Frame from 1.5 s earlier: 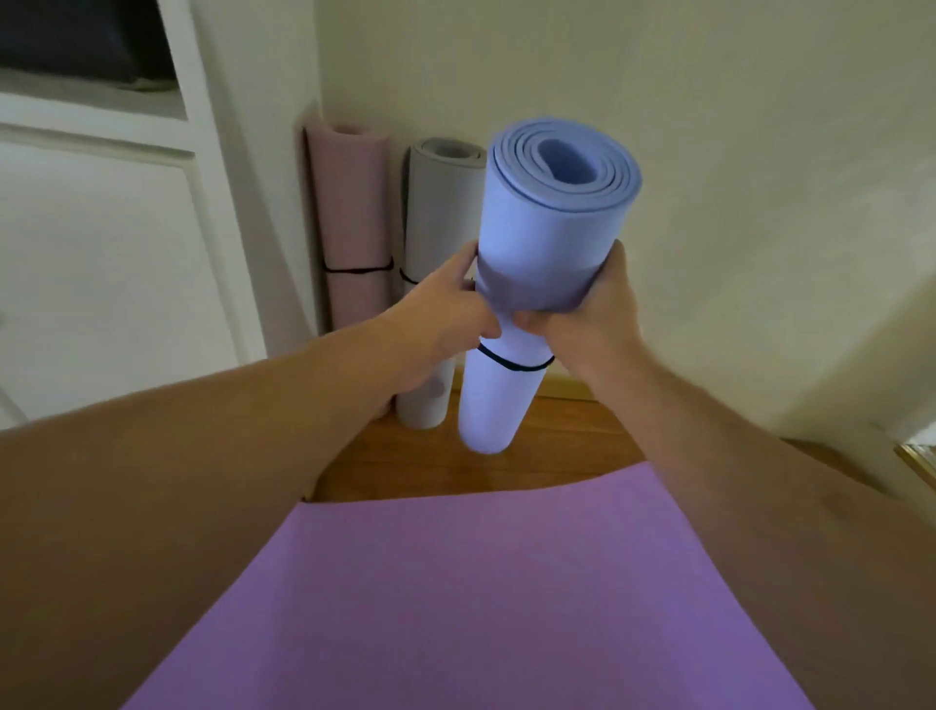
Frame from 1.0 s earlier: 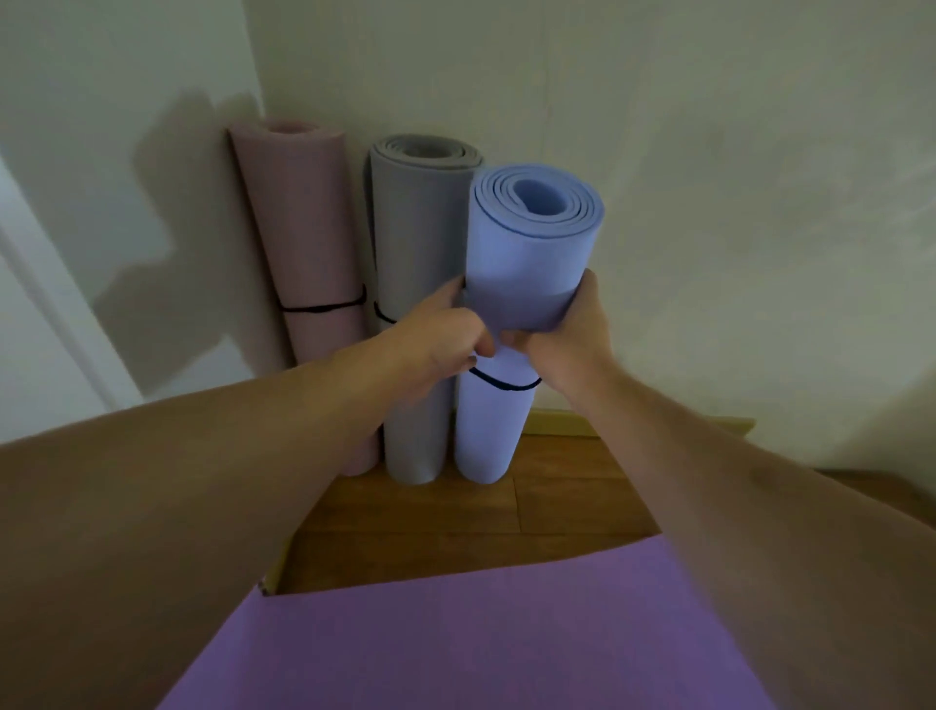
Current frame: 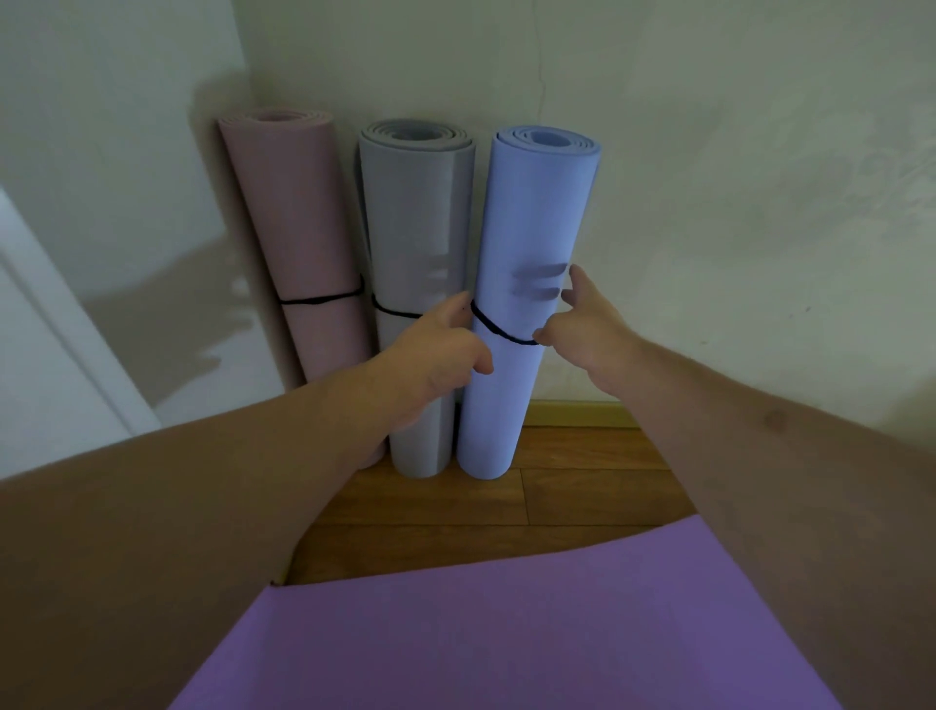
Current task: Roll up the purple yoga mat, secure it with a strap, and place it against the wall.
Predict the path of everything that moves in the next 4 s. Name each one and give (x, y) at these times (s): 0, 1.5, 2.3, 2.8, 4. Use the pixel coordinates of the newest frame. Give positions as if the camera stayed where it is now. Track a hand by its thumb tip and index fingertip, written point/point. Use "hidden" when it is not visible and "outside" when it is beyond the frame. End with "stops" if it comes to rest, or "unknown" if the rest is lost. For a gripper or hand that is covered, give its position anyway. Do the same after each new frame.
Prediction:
purple yoga mat: (490, 637) outside hidden outside hidden
left hand: (480, 376)/(495, 316) outside unknown
right hand: (548, 333)/(561, 268) outside unknown

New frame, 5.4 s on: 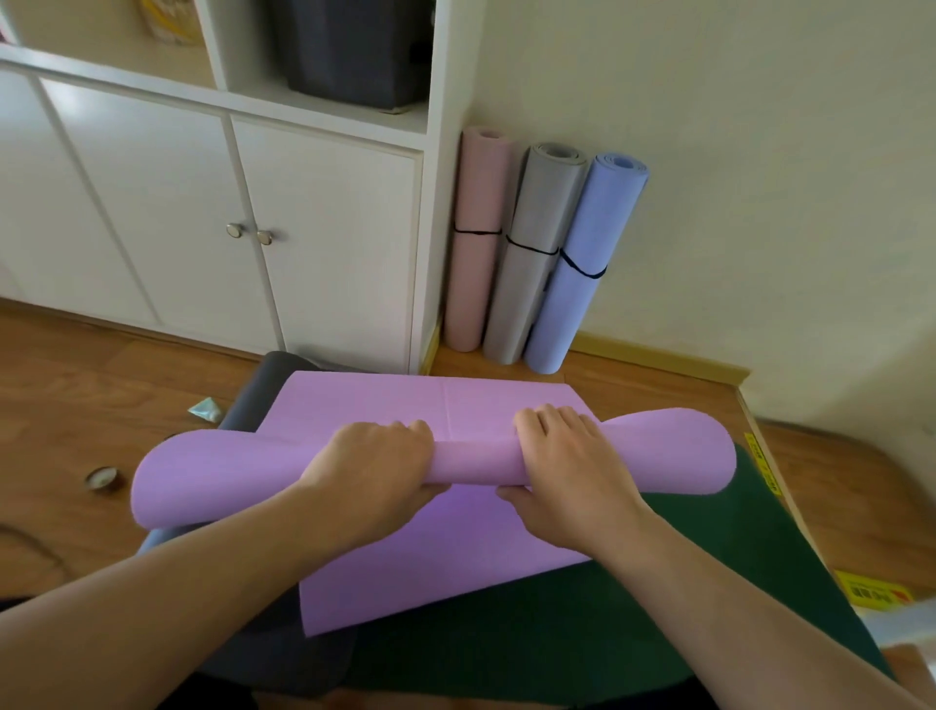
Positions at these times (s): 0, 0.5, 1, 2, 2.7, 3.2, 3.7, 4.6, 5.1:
purple yoga mat: (471, 464) (454, 480) (454, 490) (460, 486) (458, 502) (460, 504) (458, 505) (461, 501) (458, 516)
left hand: (451, 470)/(419, 441) (443, 496)/(395, 467) (444, 511)/(399, 496) (435, 492)/(401, 479) (421, 478)/(397, 484) (443, 510)/(397, 497) (441, 531)/(408, 504) (440, 481)/(407, 468) (438, 557)/(400, 513)
right hand: (500, 489)/(527, 451) (479, 491)/(529, 466) (484, 493)/(532, 490) (485, 497)/(536, 477) (504, 485)/(536, 492) (496, 500)/(534, 481) (496, 532)/(533, 498) (503, 483)/(525, 478) (490, 551)/(535, 506)

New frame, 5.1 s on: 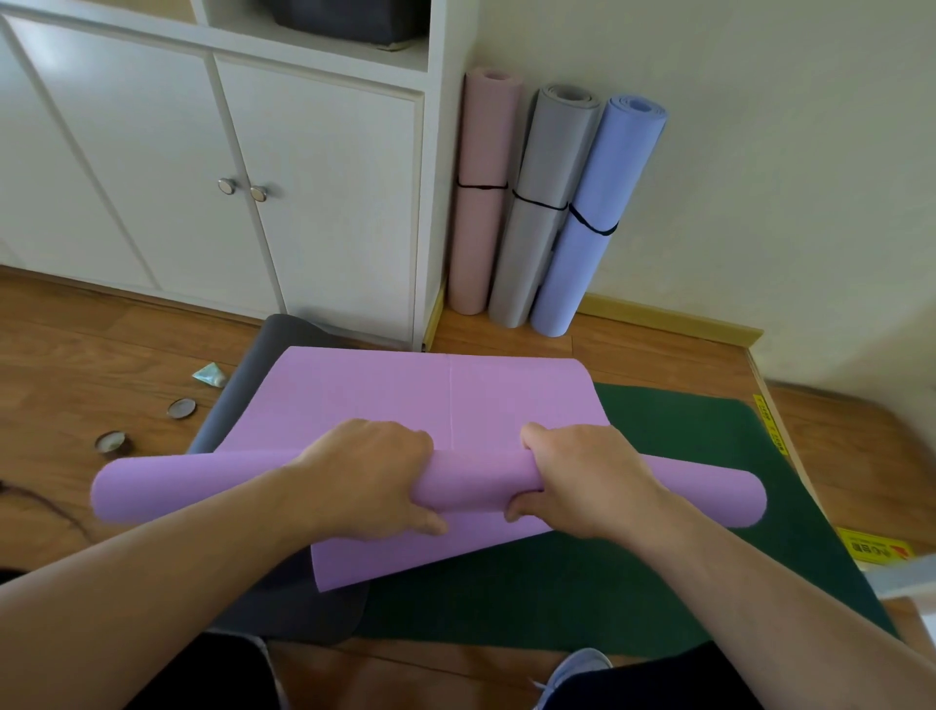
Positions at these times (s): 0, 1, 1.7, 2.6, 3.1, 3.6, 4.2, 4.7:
left hand: (449, 515)/(409, 471) (447, 498)/(411, 483) (450, 495)/(430, 449) (434, 491)/(426, 474) (439, 485)/(430, 461) (431, 492)/(432, 471) (420, 484)/(426, 468) (421, 486)/(426, 464)
right hand: (502, 508)/(547, 464) (501, 517)/(526, 468) (506, 500)/(532, 473) (513, 496)/(528, 471) (502, 499)/(519, 461) (504, 496)/(512, 462) (492, 495)/(499, 447) (500, 501)/(504, 459)

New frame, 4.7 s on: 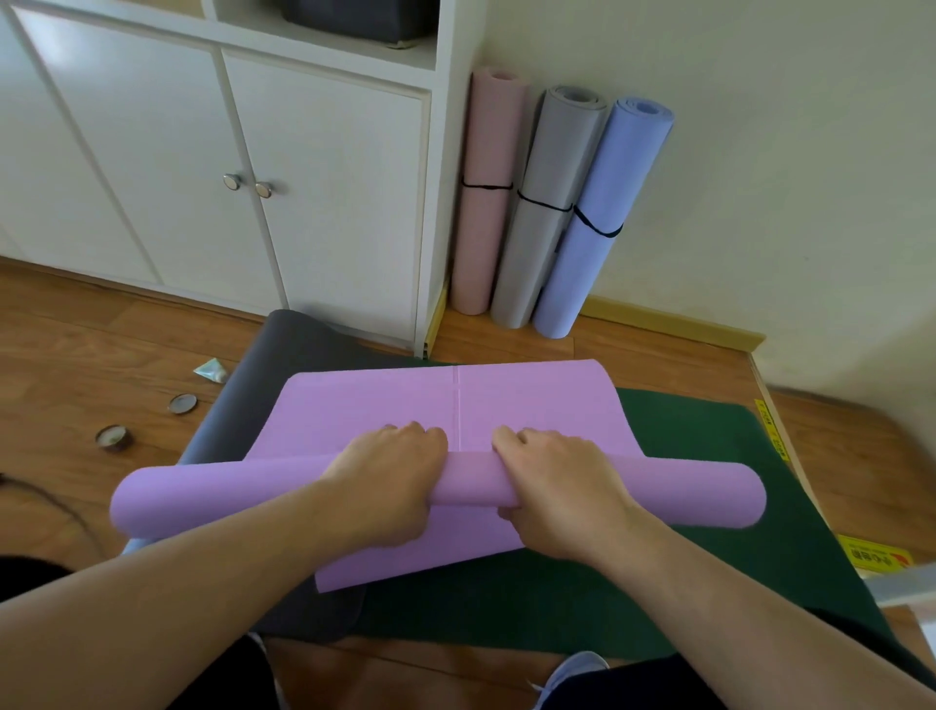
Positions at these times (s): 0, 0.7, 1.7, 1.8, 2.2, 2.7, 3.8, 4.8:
left hand: (422, 484)/(428, 463) (428, 499)/(430, 471) (431, 479)/(437, 448) (434, 491)/(437, 455) (432, 462)/(443, 430) (435, 476)/(439, 442) (433, 492)/(433, 450) (442, 488)/(442, 442)
right hand: (501, 501)/(506, 458) (500, 497)/(498, 453) (492, 496)/(496, 448) (494, 489)/(495, 443) (494, 484)/(501, 442) (501, 481)/(501, 437) (497, 491)/(501, 434) (499, 494)/(498, 441)

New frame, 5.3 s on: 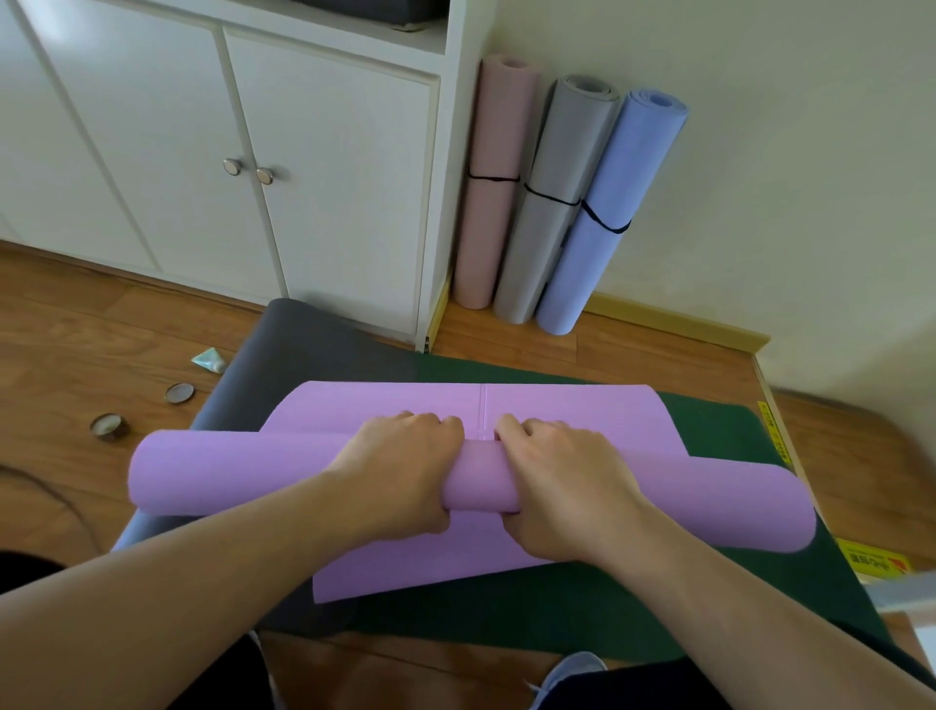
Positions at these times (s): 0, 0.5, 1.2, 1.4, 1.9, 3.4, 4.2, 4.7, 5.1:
left hand: (443, 493)/(442, 449) (450, 491)/(451, 443) (455, 505)/(451, 450) (451, 506)/(459, 447) (446, 517)/(451, 456) (453, 523)/(451, 456) (455, 498)/(460, 438) (459, 494)/(468, 433) (460, 512)/(467, 440)
right hand: (506, 491)/(505, 437) (513, 487)/(510, 443) (507, 501)/(506, 422) (520, 496)/(521, 454) (521, 496)/(519, 455) (508, 500)/(505, 431) (514, 502)/(519, 452) stops

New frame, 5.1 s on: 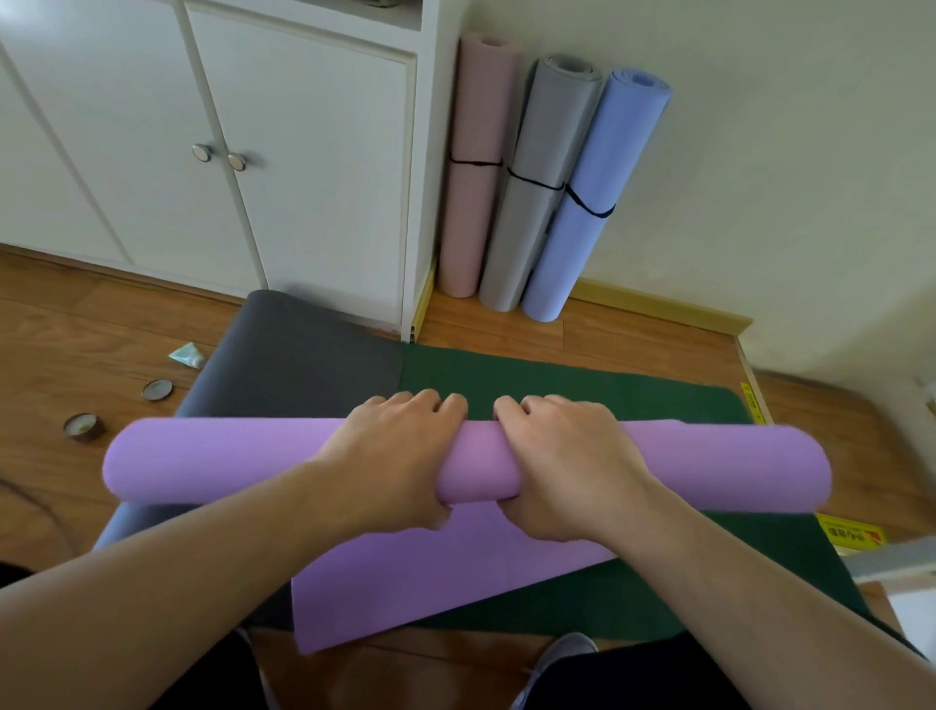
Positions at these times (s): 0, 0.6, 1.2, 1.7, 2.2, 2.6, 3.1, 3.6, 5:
left hand: (448, 501)/(454, 429) (446, 496)/(451, 424) (445, 483)/(450, 423) (444, 487)/(449, 419) (448, 497)/(450, 417) (446, 485)/(446, 428) (444, 501)/(436, 439) (441, 466)/(448, 403) (454, 480)/(459, 410)
right hand: (505, 483)/(511, 439) (490, 493)/(515, 444) (504, 487)/(507, 425) (508, 480)/(511, 427) (504, 477)/(508, 417) (517, 486)/(506, 399) (525, 510)/(503, 403) (514, 485)/(504, 388) (523, 482)/(518, 405)

